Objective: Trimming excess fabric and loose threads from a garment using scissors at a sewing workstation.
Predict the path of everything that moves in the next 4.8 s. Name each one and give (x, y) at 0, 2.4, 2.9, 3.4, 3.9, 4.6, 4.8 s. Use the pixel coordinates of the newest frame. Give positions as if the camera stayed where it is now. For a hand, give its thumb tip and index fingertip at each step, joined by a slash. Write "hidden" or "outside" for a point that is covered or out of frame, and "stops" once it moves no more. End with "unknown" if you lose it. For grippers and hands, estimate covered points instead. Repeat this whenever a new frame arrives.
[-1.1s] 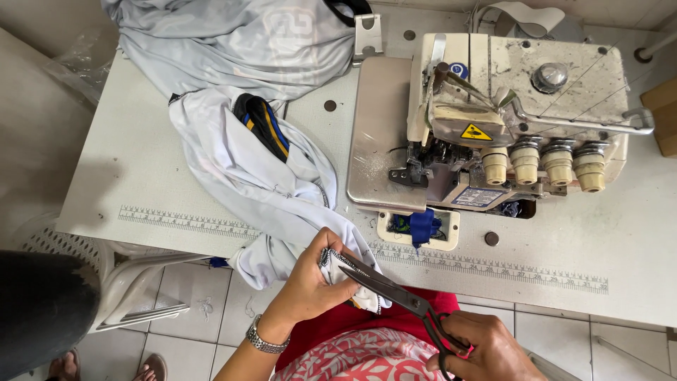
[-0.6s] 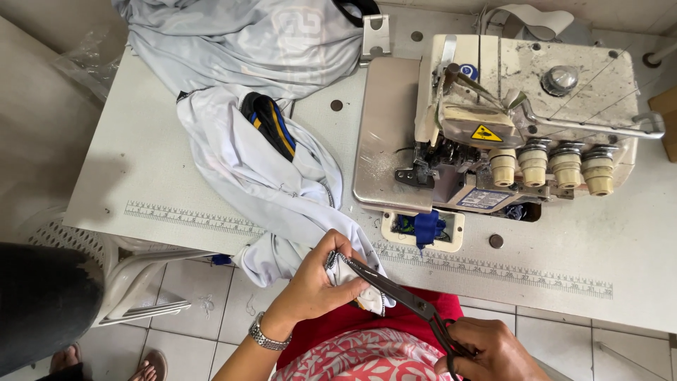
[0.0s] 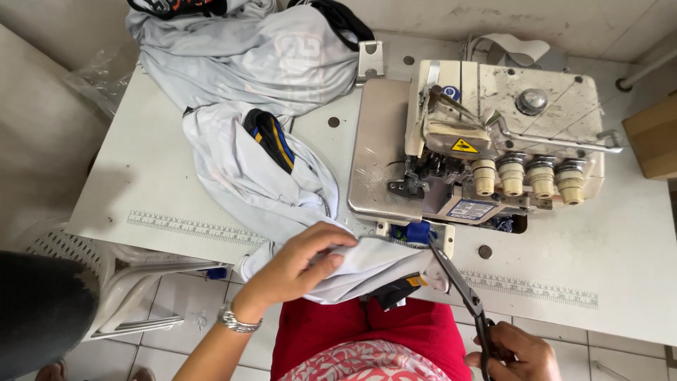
black-handled tailor scissors: (473, 304) hidden hidden (424, 317) (421, 316) (425, 325) (427, 326)
left hand: (343, 260)/(354, 250) (366, 248)/(361, 241) (345, 262)/(348, 258) (372, 270)/(353, 250) (381, 282)/(360, 261) (375, 282)/(357, 262) (370, 278)/(348, 256)

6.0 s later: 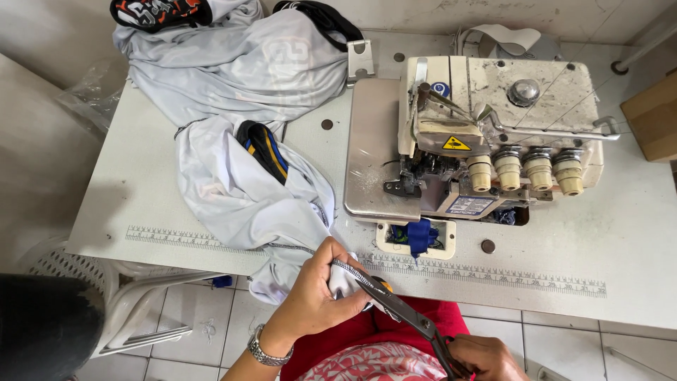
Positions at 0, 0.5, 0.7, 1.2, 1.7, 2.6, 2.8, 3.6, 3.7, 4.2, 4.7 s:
black-handled tailor scissors: (426, 327) (430, 322) (426, 322) (426, 319) (433, 320) (431, 320) (443, 312) (427, 316) stops
left hand: (370, 292)/(345, 270) (368, 289)/(338, 271) (368, 294)/(340, 270) (360, 289)/(337, 268) (362, 284)/(338, 267) (362, 282)/(332, 266) (358, 279)/(332, 269) (360, 296)/(338, 275) (359, 297)/(339, 275) (368, 291)/(339, 276) (365, 296)/(337, 277)
right hand: (443, 376)/(460, 368) (443, 372)/(466, 372) (434, 375)/(457, 364) (427, 371)/(450, 362) (435, 376)/(459, 366) (431, 372)/(453, 371) (437, 373)/(467, 364) (435, 375)/(452, 346) (434, 374)/(450, 346) (439, 373)/(460, 365) (440, 376)/(461, 362)

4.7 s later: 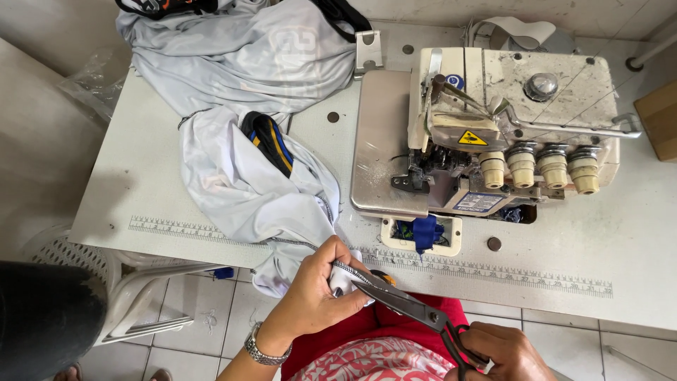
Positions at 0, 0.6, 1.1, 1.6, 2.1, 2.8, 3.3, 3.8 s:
left hand: (371, 293)/(343, 273) (376, 292)/(349, 277) (376, 300)/(350, 280) (383, 301)/(358, 283) (368, 298)/(348, 275) (369, 297)/(344, 272) stops
right hand: (443, 373)/(464, 360) (444, 373)/(470, 365) (446, 373)/(472, 363) (447, 377)/(481, 370) (441, 377)/(461, 356) (440, 372)/(462, 352) (440, 377)/(459, 354) (451, 364)/(459, 361)

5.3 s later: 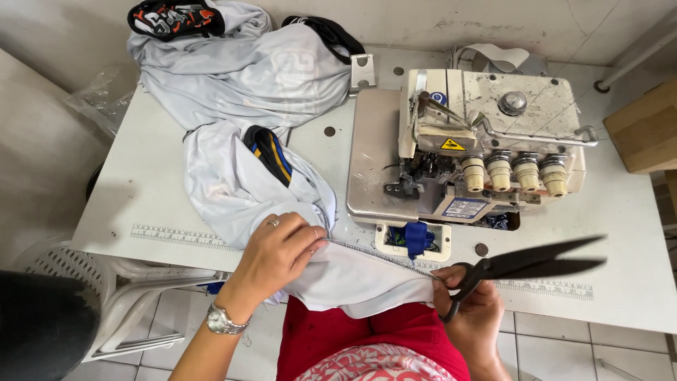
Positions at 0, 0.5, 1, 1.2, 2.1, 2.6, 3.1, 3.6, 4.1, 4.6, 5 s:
black-handled tailor scissors: (499, 266) (502, 296) (503, 304) (516, 311) (463, 311) (321, 286) (394, 268) (410, 282) (431, 334) (424, 319) (429, 346)
white jersey with black, yellow and blue trim: (280, 212) (285, 221) (283, 222) (284, 221) (300, 249) (189, 231) (245, 214) (245, 209) (238, 214) stops
left hand: (324, 240)/(322, 236) (293, 261)/(299, 267) (295, 268)/(288, 274) (294, 259)/(289, 255) (325, 206)/(323, 214) (91, 179)/(89, 176) (289, 137)/(293, 139) (354, 244)/(339, 228) (343, 258)/(352, 237) (365, 275)/(366, 265) (368, 270)/(356, 249)
right hand: (437, 285)/(451, 288) (447, 284)/(459, 288) (453, 290)/(462, 300) (462, 291)/(470, 304) (426, 339)/(438, 340) (309, 328)/(320, 323) (365, 305)/(375, 306) (388, 325)/(399, 322) outside (426, 373)/(440, 378) outside

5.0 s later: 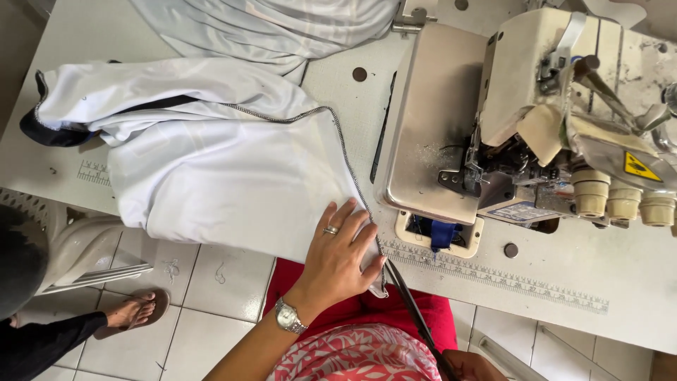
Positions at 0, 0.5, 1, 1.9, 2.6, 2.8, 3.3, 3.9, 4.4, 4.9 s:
black-handled tailor scissors: (422, 326) (409, 318) (402, 311) (406, 313) (401, 308) (400, 309) (399, 310) (400, 314) (390, 304) (393, 300)
left hand: (385, 256)/(374, 229) (372, 252)/(368, 224) (361, 249)/(367, 220) (365, 249)/(364, 219) (369, 252)/(363, 212) (371, 253)/(363, 210) (372, 251)/(363, 212) (361, 218)/(357, 191) (361, 233)/(362, 203) (362, 233)/(360, 201)
right hand: (434, 376)/(455, 378) (406, 367)/(430, 367) (391, 363)/(415, 367) (403, 363)/(424, 374) (388, 360)/(418, 358) (390, 355)/(414, 363) (397, 357)/(413, 373) (397, 367)/(423, 372) (380, 351)/(405, 356) (386, 351)/(403, 357)

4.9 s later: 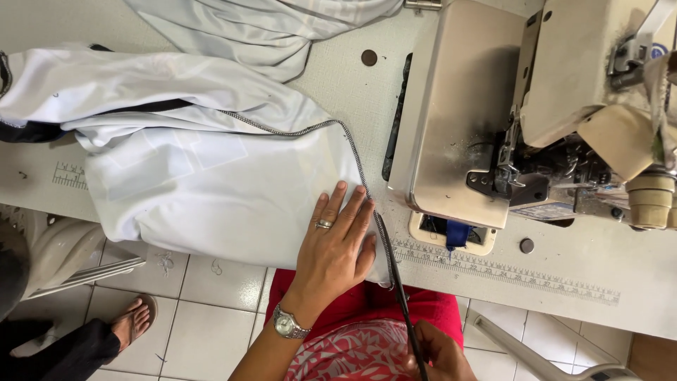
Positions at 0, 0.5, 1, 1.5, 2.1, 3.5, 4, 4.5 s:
black-handled tailor scissors: (403, 298) (405, 299) (403, 299) (406, 301) (405, 302) (399, 288) (413, 288) (418, 278)
white jersey with black, yellow and blue trim: (217, 164) (214, 165) (215, 166) (217, 167) (218, 169) (213, 170) (210, 167) (195, 173)
left hand: (375, 235)/(372, 201) (372, 235)/(372, 201) (379, 248)/(373, 206) (380, 247)/(372, 206) (379, 251)/(369, 207) (366, 229)/(363, 202) (285, 148)/(307, 132) (247, 179)/(252, 191)
right hand: (399, 353)/(415, 357) (409, 356)/(427, 362) (401, 359)/(418, 354) (401, 352)/(423, 361) (404, 363)/(414, 359) (394, 343)/(428, 351) (393, 325)/(433, 339) (410, 309)/(438, 321)

